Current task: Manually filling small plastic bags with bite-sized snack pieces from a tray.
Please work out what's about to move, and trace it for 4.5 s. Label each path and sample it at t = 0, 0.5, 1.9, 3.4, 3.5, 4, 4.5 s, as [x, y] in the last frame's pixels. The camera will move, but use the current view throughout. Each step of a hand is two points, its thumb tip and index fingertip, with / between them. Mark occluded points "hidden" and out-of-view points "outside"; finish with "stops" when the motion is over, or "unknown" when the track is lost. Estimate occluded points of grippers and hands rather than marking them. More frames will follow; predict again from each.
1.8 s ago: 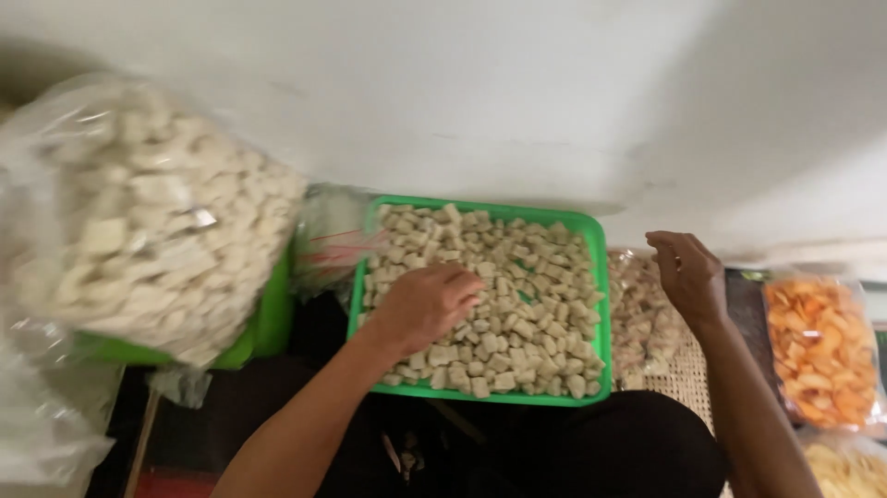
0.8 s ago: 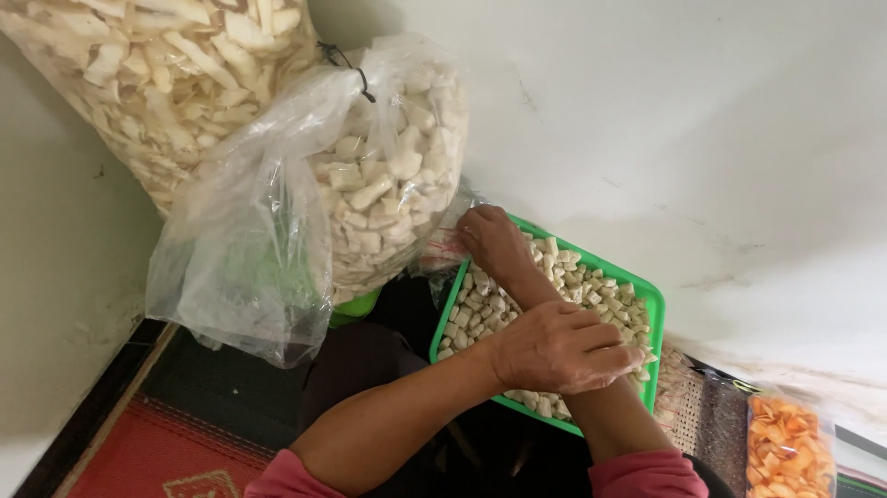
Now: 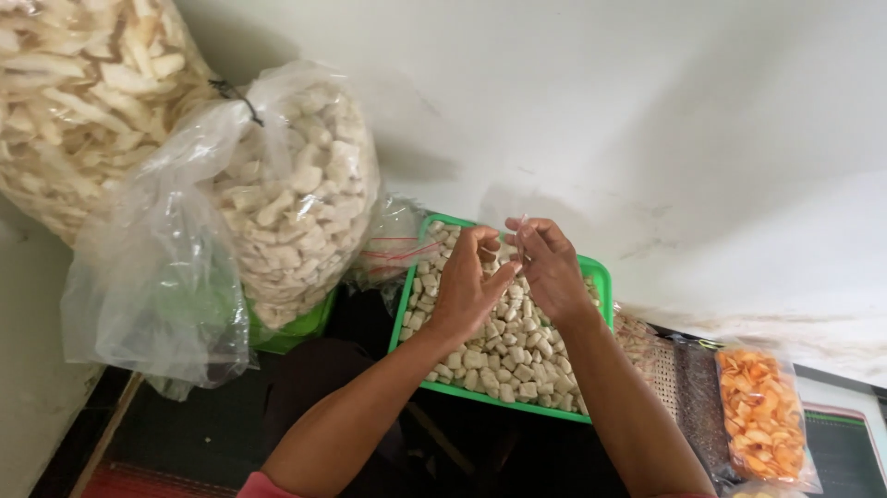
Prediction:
small clear zip bag: [510, 252] [534, 284] [541, 313] [530, 308] [530, 309] [551, 294] [535, 312]
left hand: [513, 262]/[493, 232] [524, 282]/[530, 279] [528, 315]/[541, 292] [527, 291]/[526, 291] [527, 291]/[525, 293] [533, 303]/[530, 300] [531, 325]/[533, 289]
right hand: [524, 227]/[526, 228] [551, 288]/[553, 269] [559, 305]/[551, 305] [529, 315]/[537, 300] [529, 317]/[535, 299] [567, 291]/[563, 285] [564, 319]/[556, 319]

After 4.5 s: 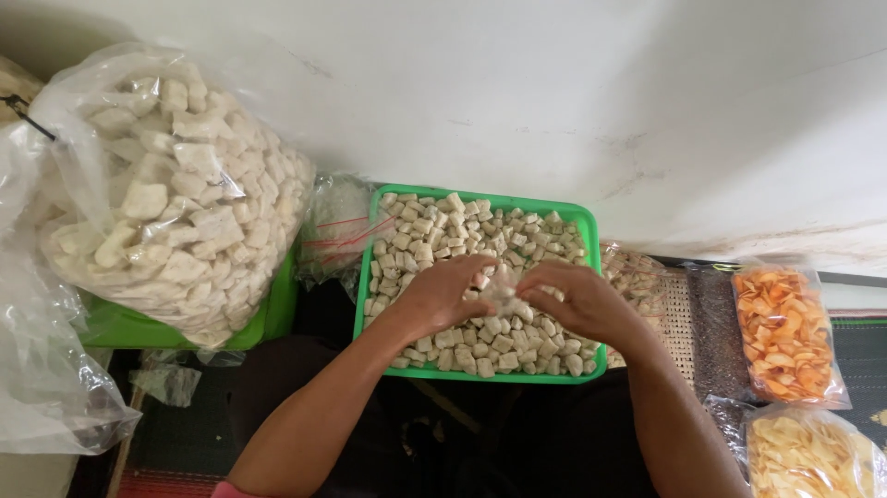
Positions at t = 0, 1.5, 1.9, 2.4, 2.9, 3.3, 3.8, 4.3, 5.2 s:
small clear zip bag: [499, 289] [484, 259] [483, 254] [484, 268] [477, 271] [479, 265] [478, 250] [490, 266] [486, 271]
left hand: [495, 305]/[496, 262] [456, 249]/[450, 254] [455, 239]/[461, 244] [455, 252]/[468, 255] [463, 252]/[469, 254] [467, 245]/[474, 247] [462, 236]/[464, 236] [470, 250]/[474, 249] [475, 257]/[478, 259]
right hand: [532, 293]/[523, 295] [513, 233]/[496, 224] [514, 256]/[504, 236] [501, 251]/[504, 239] [491, 270]/[486, 265] [503, 266]/[492, 252] [519, 315]/[519, 294] [540, 248]/[539, 222] [501, 268]/[492, 264]

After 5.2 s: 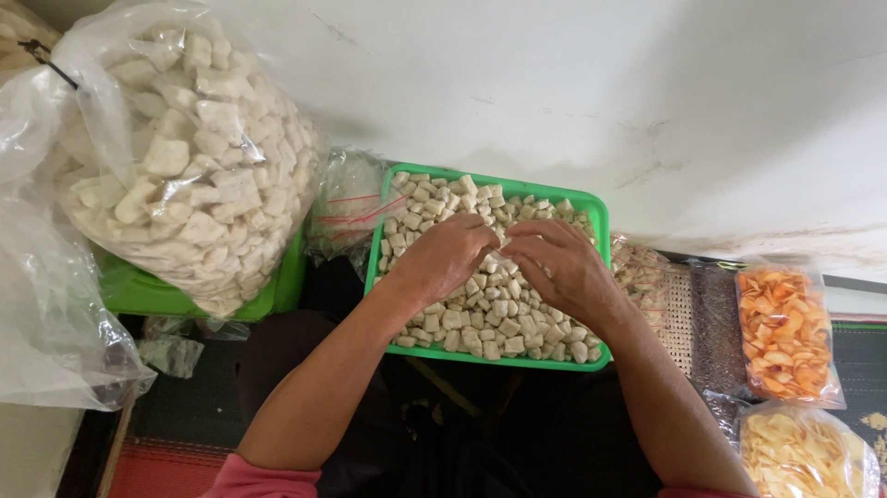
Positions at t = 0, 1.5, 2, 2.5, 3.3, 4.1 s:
small clear zip bag: [498, 259] [495, 237] [502, 258] [502, 258] [503, 252] [496, 246]
left hand: [488, 244]/[491, 246] [481, 225]/[484, 226] [488, 247]/[493, 245] [494, 246]/[493, 244] [488, 241]/[486, 244] [480, 233]/[473, 240]
right hand: [515, 256]/[506, 251] [536, 291]/[529, 278] [523, 237]/[526, 224] [515, 260]/[511, 245] [538, 250]/[513, 232] [537, 291]/[532, 280]

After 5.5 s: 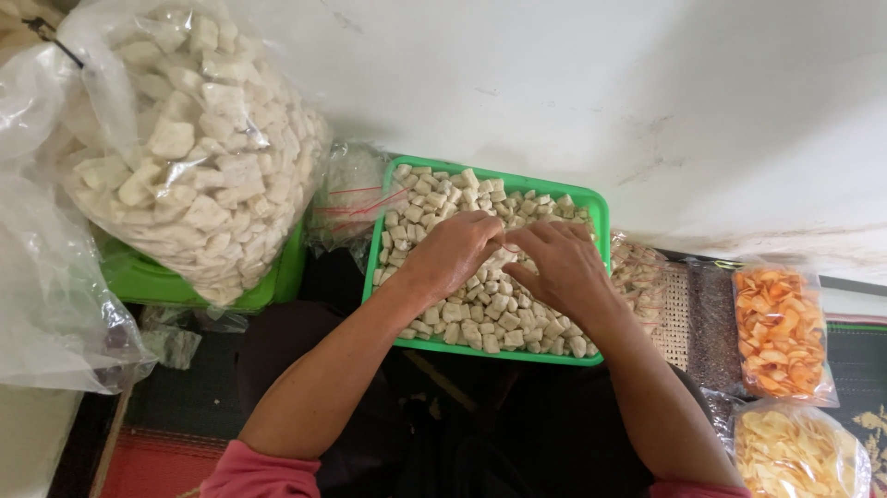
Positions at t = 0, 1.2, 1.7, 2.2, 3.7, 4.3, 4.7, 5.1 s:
small clear zip bag: [500, 256] [500, 235] [499, 242] [499, 246] [491, 253] stops
right hand: [511, 268]/[510, 240] [570, 226]/[567, 206] [577, 218]/[574, 208] [539, 213]/[530, 208] [511, 241]/[520, 247] [510, 254]/[503, 240] [518, 251]/[508, 238] [504, 259]/[502, 242]

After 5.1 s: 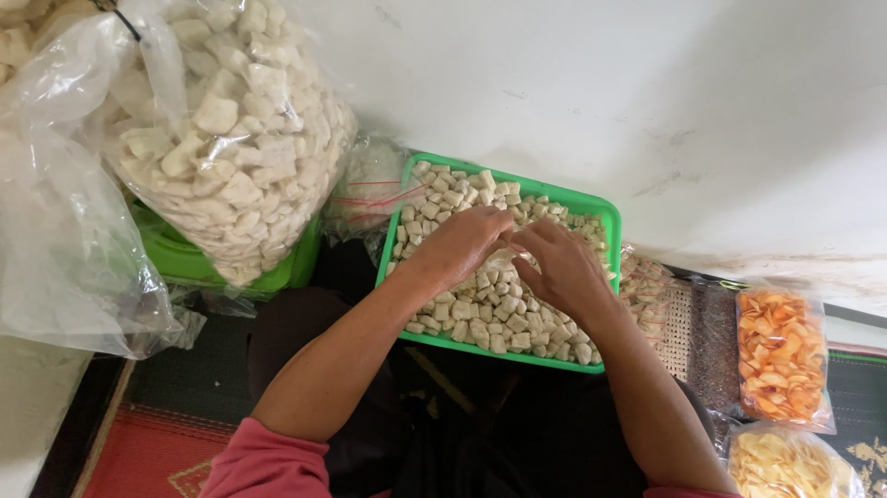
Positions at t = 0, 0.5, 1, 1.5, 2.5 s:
left hand: [501, 246]/[506, 235] [506, 240]/[509, 233] [505, 245]/[509, 241] [497, 224]/[502, 221] [499, 222]/[496, 225]
right hand: [516, 261]/[515, 244] [524, 262]/[516, 241] [525, 264]/[518, 250] [551, 244]/[546, 226] [532, 295]/[533, 286]

